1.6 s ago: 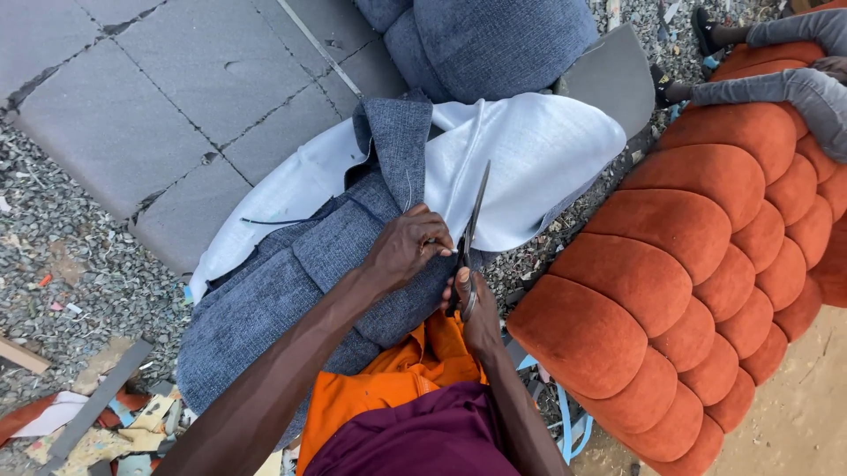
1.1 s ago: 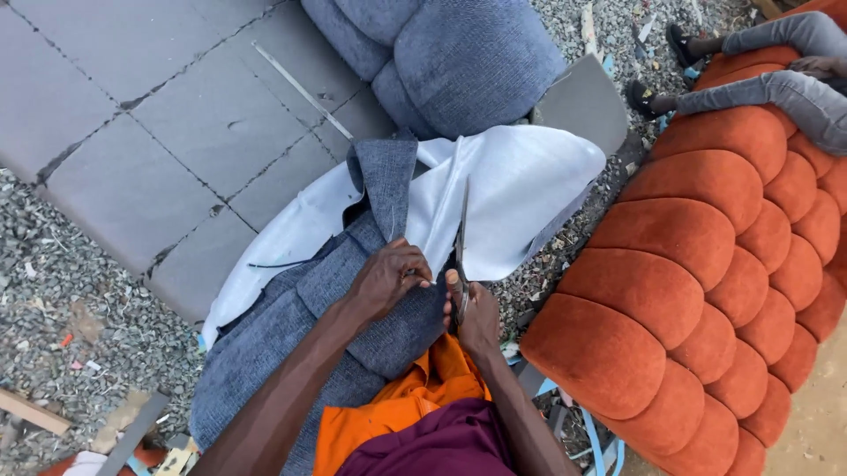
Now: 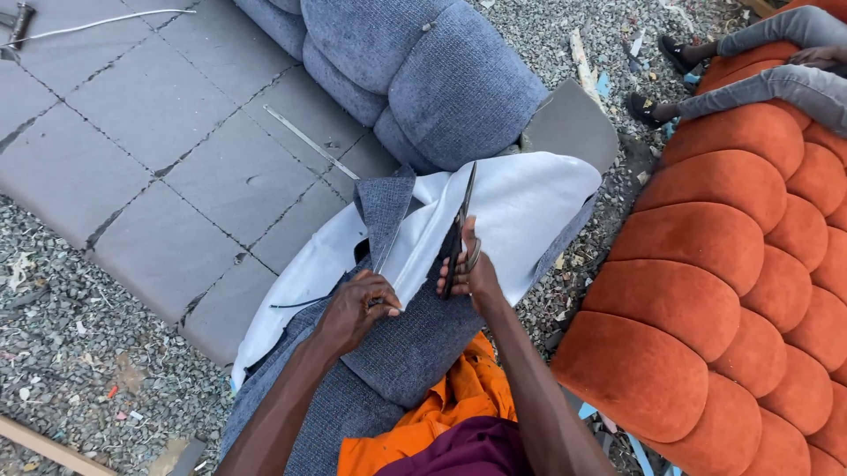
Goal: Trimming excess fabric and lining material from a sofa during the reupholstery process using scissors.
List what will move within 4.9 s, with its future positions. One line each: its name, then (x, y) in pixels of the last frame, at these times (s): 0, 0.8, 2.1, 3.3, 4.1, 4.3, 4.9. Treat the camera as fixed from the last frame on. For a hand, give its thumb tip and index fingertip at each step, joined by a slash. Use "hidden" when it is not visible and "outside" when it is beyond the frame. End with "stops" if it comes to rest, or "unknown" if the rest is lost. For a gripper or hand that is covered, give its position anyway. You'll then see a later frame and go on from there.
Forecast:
large black-handled scissors: (459, 231) (460, 232) (485, 285) (271, 239) (265, 232) stops
blue upholstery fabric with white lining: (463, 225) (485, 210) (495, 212) (495, 212) (495, 218) (504, 220) (514, 199)
left hand: (401, 310)/(398, 311) (300, 222)/(303, 215) (497, 265)/(475, 255) (294, 244)/(294, 247) (472, 291)/(476, 274) (479, 284)/(479, 263) (525, 208)/(496, 187)
right hand: (465, 225)/(443, 263) (474, 228)/(441, 268) (530, 296)/(489, 331) (448, 325)/(451, 304) (513, 303)/(506, 292) (524, 294)/(517, 286) (608, 159)/(606, 164)

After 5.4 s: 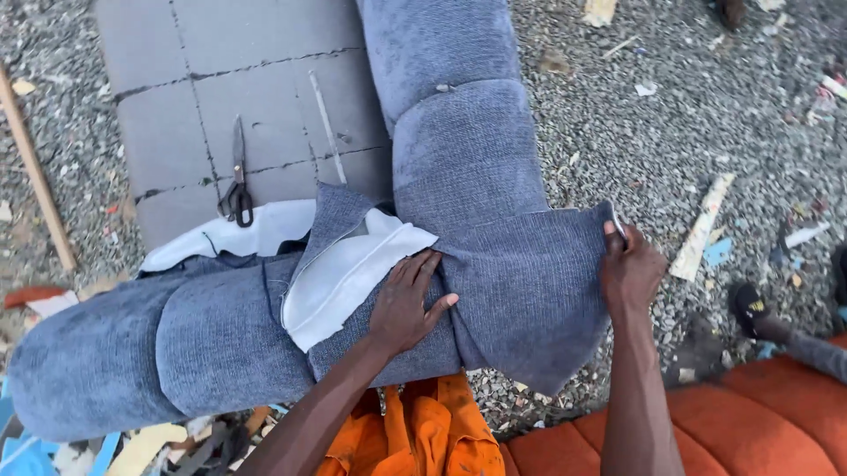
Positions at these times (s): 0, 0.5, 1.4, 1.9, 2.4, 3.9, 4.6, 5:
large black-handled scissors: (240, 173) (240, 173) (240, 173) (240, 173) (252, 160) (304, 288) (291, 262) (281, 264)
blue upholstery fabric with white lining: (496, 284) (498, 286) (420, 312) (439, 272) (430, 262) (406, 289) (407, 288) (411, 283)
left hand: (455, 294)/(439, 255) (452, 287)/(443, 257) (335, 268)/(347, 255) (344, 280)/(341, 273) (317, 265)/(319, 252) (353, 283)/(357, 275) (346, 269)/(359, 269) (344, 268)/(353, 262)
right hand: (610, 228)/(613, 238) (588, 231)/(591, 249) (318, 407)/(335, 423) (238, 224)/(242, 225) (261, 203)/(272, 209) (336, 338)/(305, 361) (332, 300)/(311, 333) (322, 307)/(291, 347)

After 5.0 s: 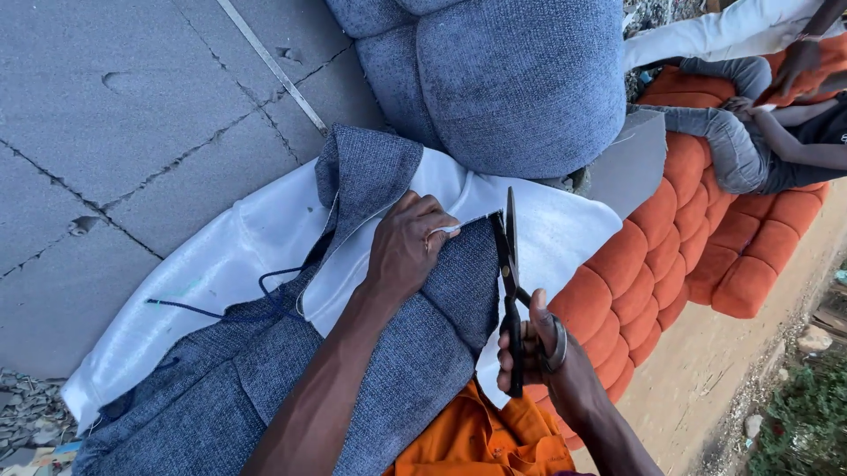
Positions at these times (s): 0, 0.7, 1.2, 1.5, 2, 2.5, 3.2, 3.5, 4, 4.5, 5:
large black-handled scissors: (510, 284) (505, 252) (519, 251) (520, 251) (461, 250) (179, 145) (171, 143) stops
blue upholstery fabric with white lining: (496, 209) (507, 211) (520, 216) (511, 213) (513, 217) (523, 198) (445, 177) (505, 192) (521, 205) (550, 233) (561, 220)
left hand: (445, 232)/(456, 221) (446, 229)/(446, 231) (425, 213)/(422, 212) (420, 211)/(416, 209) (419, 218)/(418, 210) (425, 218)/(421, 211) (429, 208)/(420, 201) (421, 207)/(410, 198) (428, 218)/(437, 197) (521, 235)/(507, 198) (541, 208)/(512, 175)
right hand: (539, 295)/(499, 348) (521, 246)/(487, 299) (524, 252)/(495, 299) (524, 248)/(500, 297) (456, 317)/(469, 337) (290, 168)/(262, 169) (279, 54)/(280, 56) unknown

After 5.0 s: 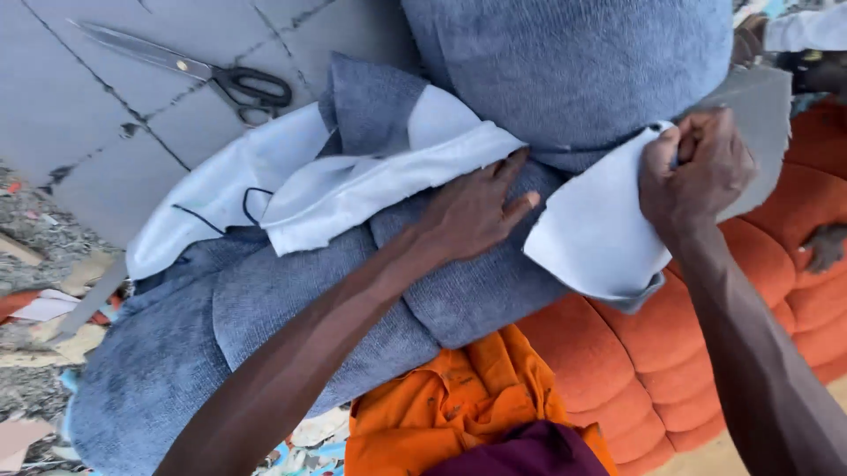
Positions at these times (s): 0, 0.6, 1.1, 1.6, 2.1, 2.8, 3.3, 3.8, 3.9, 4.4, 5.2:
blue upholstery fabric with white lining: (576, 212) (581, 212) (602, 197) (679, 175) (704, 165) (692, 174) (670, 168) (699, 140) (714, 144) (719, 145) (707, 152)
left hand: (534, 191)/(523, 144) (567, 179)/(535, 185) (547, 182)/(529, 169) (601, 173)/(552, 162) (627, 180)/(557, 159) (608, 185)/(539, 145) (601, 178)/(538, 158) (675, 156)/(597, 159) (715, 161)/(650, 168) (721, 160)/(669, 153) (677, 131)/(610, 156)
right hand: (671, 135)/(681, 130) (654, 126)/(662, 134) (610, 246)/(632, 210) (742, 85)/(727, 75) (748, 44)/(758, 49) (805, 152)/(784, 118) (812, 85)/(808, 101) outside (740, 25)/(712, 18) (709, 61)/(702, 60) (715, 64)/(687, 44)

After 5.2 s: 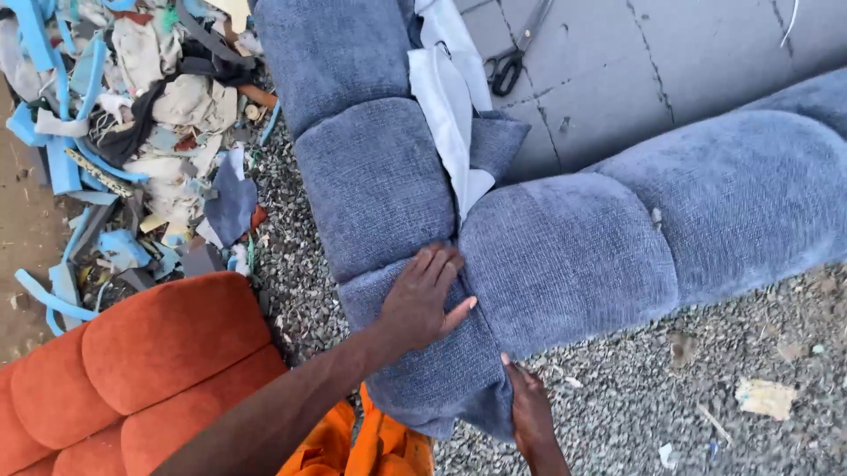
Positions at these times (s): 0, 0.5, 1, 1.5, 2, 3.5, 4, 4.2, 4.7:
blue upholstery fabric with white lining: (443, 357) (435, 342) (405, 316) (422, 325) (419, 319) (440, 321) (439, 317) (434, 318) (407, 348)
left hand: (478, 300)/(463, 257) (474, 290)/(463, 273) (426, 299)/(427, 263) (372, 292)/(368, 287) (383, 297)/(378, 289) (474, 375)/(383, 298) (471, 375)/(378, 296) (473, 378)/(376, 298) (476, 366)/(384, 297)
right hand: (504, 357)/(509, 361) (504, 366)/(486, 377) (520, 313)/(526, 312) (457, 258)/(468, 244) (459, 298)/(471, 277) (497, 344)/(485, 350) (486, 346)/(484, 343) (492, 358)/(491, 358) (608, 348)/(613, 365)

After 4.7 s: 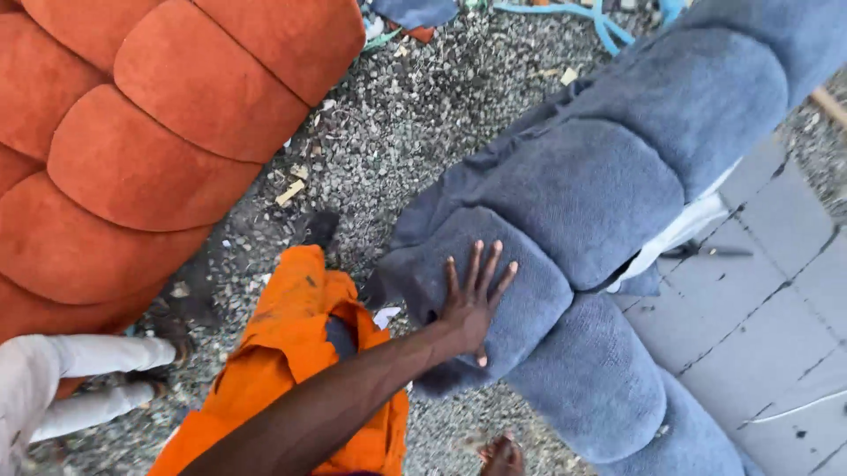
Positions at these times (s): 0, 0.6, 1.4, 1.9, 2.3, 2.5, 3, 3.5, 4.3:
blue upholstery fabric with white lining: (476, 297) (481, 295) (495, 267) (499, 270) (492, 273) (489, 276) (481, 291) (490, 273) (524, 290)
left hand: (494, 360)/(517, 263) (450, 251)/(435, 261) (507, 190)/(494, 178) (571, 134)/(566, 138) (526, 166)/(535, 167) (507, 180)/(513, 183) (482, 209)/(490, 206) (650, 178)/(662, 154) (671, 183)/(659, 142)
right hand: (515, 426)/(498, 432) (559, 301)/(543, 323) (546, 293)/(529, 308) (549, 292)/(530, 309) (552, 298)/(535, 311) (552, 296)/(534, 312) (548, 298)/(528, 310) (539, 292)/(525, 304) (554, 276)/(541, 293)

